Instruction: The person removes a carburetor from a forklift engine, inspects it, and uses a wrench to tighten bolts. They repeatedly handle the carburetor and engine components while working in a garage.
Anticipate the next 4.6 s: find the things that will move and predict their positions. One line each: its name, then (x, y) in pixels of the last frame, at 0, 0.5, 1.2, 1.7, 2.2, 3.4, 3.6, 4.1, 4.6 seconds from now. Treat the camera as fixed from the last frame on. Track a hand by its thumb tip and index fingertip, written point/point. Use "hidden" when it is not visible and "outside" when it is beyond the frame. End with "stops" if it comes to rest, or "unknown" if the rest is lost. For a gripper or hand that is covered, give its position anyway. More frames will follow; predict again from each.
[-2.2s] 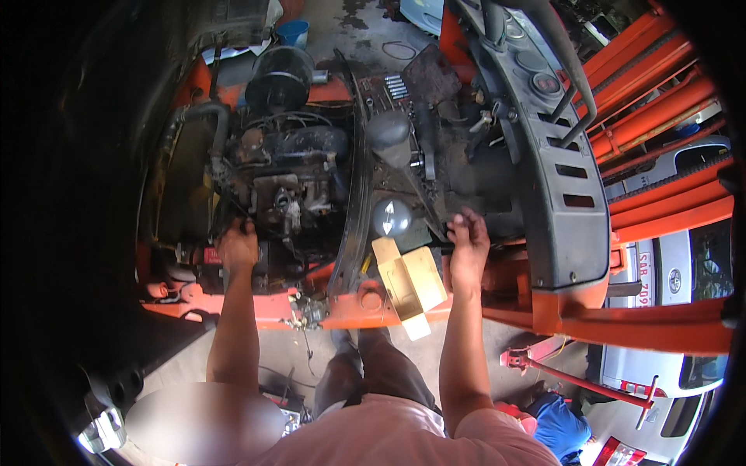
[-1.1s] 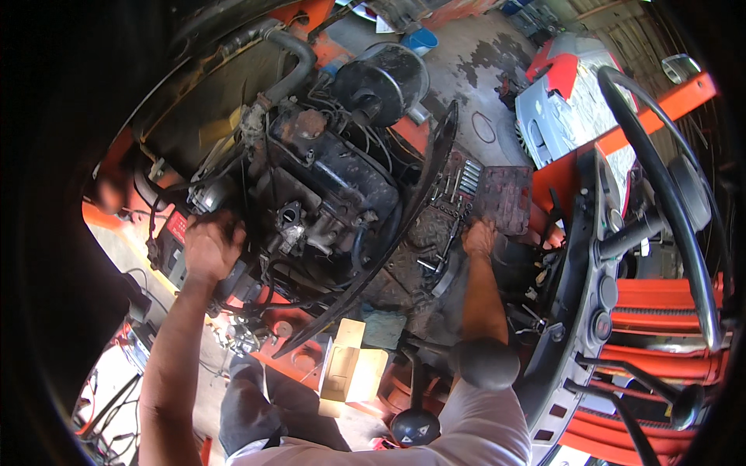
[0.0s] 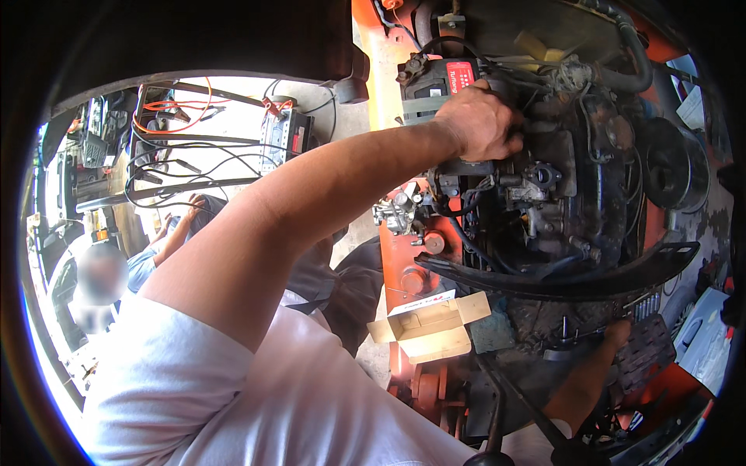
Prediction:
small chrome socket: hidden hidden hidden (621, 335) (619, 334) (440, 408) (392, 339) (397, 243) (399, 234)
left hand: (516, 143)/(510, 128) (503, 137)/(501, 112) (509, 132)/(506, 119) (506, 133)/(505, 120) (506, 133)/(504, 119) (527, 144)/(525, 118) stops
right hand: (614, 322)/(620, 322) (615, 320)/(623, 319) (605, 325)/(612, 324) (627, 334)/(628, 334) (626, 337)/(623, 334) (439, 405)/(456, 401) (396, 349)/(411, 337) (400, 237)/(407, 240) (400, 226)/(404, 230)

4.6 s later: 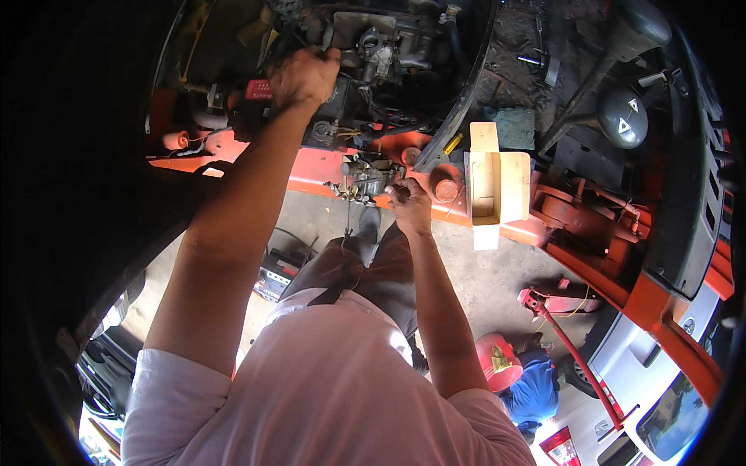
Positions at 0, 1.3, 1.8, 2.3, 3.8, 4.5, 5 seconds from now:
chrome ratchet wrench: (540, 33) (540, 33) (540, 33) (540, 33) (540, 33) (561, 57) (538, 92)
left hand: (336, 52)/(315, 51) (370, 206)/(342, 181) (374, 191)/(350, 180) (379, 191)/(347, 171) (382, 198)/(353, 184) stops
right hand: (388, 189)/(394, 187) (392, 182)/(393, 180) (393, 184)/(398, 178) (389, 182)/(398, 177) (525, 63)/(526, 57) (580, 17)/(565, 22) (526, 50)/(526, 51)

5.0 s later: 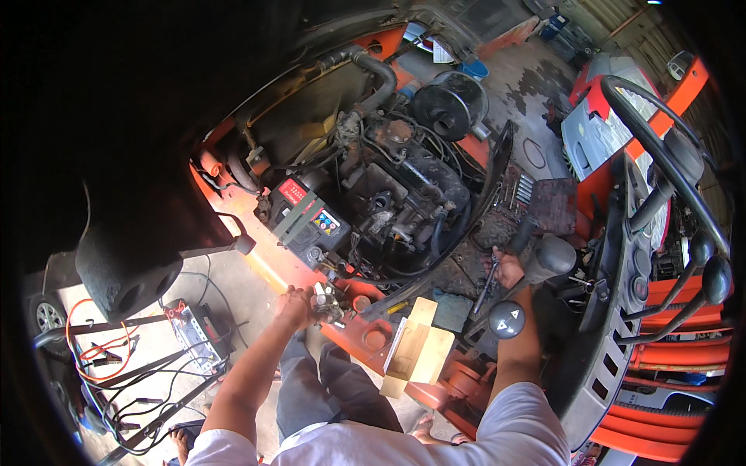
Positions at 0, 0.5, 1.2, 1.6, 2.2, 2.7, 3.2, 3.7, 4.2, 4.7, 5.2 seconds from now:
chrome ratchet wrench: (486, 287) (490, 284) (469, 346) (449, 393) (336, 379) (331, 355) (344, 346) (331, 349) (337, 350) (330, 338) (333, 339)
left hand: (326, 320)/(311, 295) (328, 320)/(311, 295) (330, 319)/(310, 291) (336, 316)/(317, 289) (335, 312)/(314, 283) (335, 311)/(316, 281) (332, 310)/(315, 280) (337, 315)/(323, 285) (332, 311)/(315, 279) stops
right hand: (492, 250)/(492, 251) (500, 245)/(494, 250) (516, 286)/(510, 285) (474, 364)/(465, 363) (359, 358)/(352, 354) (357, 324)/(350, 324) (357, 319)/(349, 315) (359, 320)/(350, 325) (352, 323)/(345, 318) (341, 321)/(343, 321) (333, 334)/(331, 341)

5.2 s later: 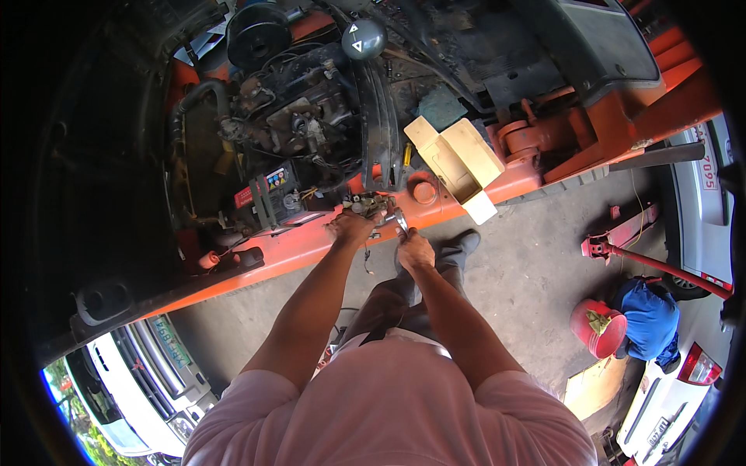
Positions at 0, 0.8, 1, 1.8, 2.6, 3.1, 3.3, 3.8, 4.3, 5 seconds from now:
chrome ratchet wrench: (406, 233) (410, 252) (411, 241) (404, 253) (406, 253) (408, 251) (406, 253) (411, 238) (449, 195) (422, 200)
small chrome socket: (390, 217) (391, 220) (391, 219) (390, 219) (390, 221) (390, 221) (390, 220) (406, 214) (444, 158) (410, 173)
right hand: (399, 230)/(410, 237) (392, 224)/(396, 226) (399, 227)/(406, 214) (394, 233)/(394, 232) (394, 232)/(399, 225) (392, 229)/(402, 223) (392, 230)/(398, 226) (408, 222)/(414, 208) (443, 164)/(453, 171) (413, 193)/(417, 188)

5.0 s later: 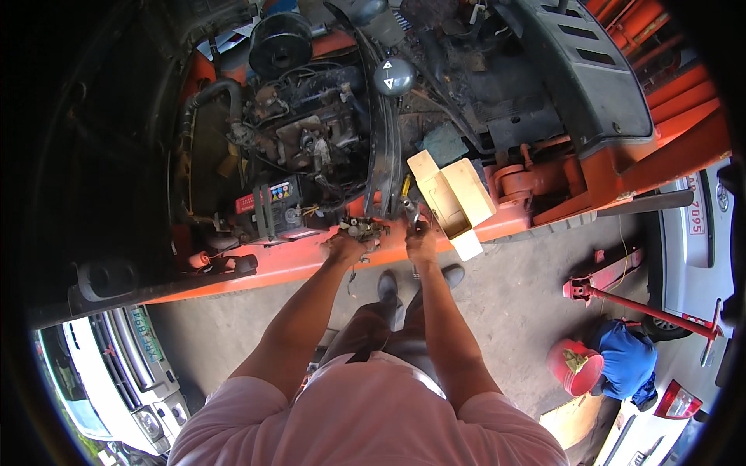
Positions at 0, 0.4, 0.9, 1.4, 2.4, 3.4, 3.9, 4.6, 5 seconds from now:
metal carburetor: (362, 230) (360, 230) (365, 231) (362, 232) (363, 231) (390, 272) (478, 309) (503, 324) (492, 314)
chrome ratchet wrench: (414, 231) (410, 205) (406, 204) (406, 204) (406, 204) hidden hidden hidden hidden
small chrome socket: (407, 204) (407, 176) (408, 173) (408, 173) (408, 173) hidden hidden hidden hidden
left hand: (377, 245)/(344, 233) (377, 244)/(349, 229) (377, 243)/(340, 232) (377, 243)/(341, 235) (376, 243)/(341, 234) (381, 287)/(376, 256) (470, 333)/(456, 281) (495, 369)/(508, 316) (483, 352)/(484, 299)
right hand: (407, 223)/(411, 219) (405, 204)/(418, 191) (385, 245)/(384, 248) (372, 237)/(375, 246) (385, 243)/(382, 248) (426, 302)/(419, 272) (494, 349)/(503, 311) (506, 347)/(530, 311) (503, 350)/(522, 308)

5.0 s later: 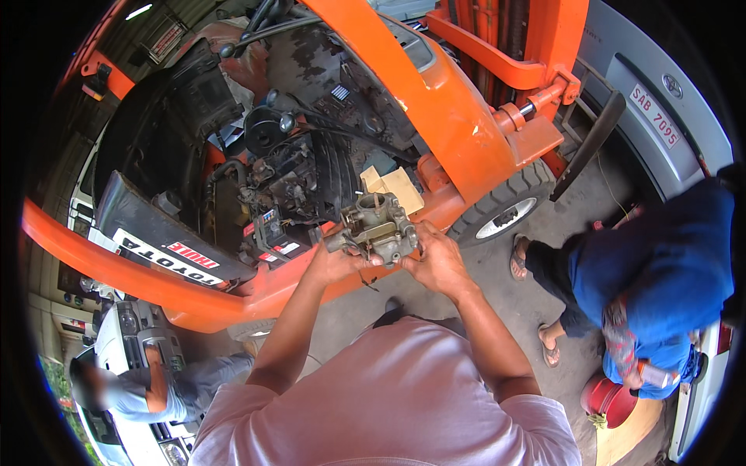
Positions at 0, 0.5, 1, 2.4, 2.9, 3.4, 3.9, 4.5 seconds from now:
metal carburetor: (377, 230) (381, 225) (382, 228) (396, 225) (397, 221) (389, 210) (382, 211) (380, 214)
left hand: (382, 263)/(372, 224) (387, 264)/(378, 217) (384, 248)/(379, 226) (383, 242)/(388, 222) (383, 236)/(386, 225) (375, 220)/(384, 216) (372, 218)/(382, 218) (372, 228)/(383, 215)
right hand: (404, 263)/(409, 225) (408, 257)/(414, 224) (406, 261)/(416, 231) (411, 251)/(412, 227) (412, 244)/(415, 219) (402, 232)/(420, 218) (412, 226)/(415, 213) (408, 231)/(412, 212)

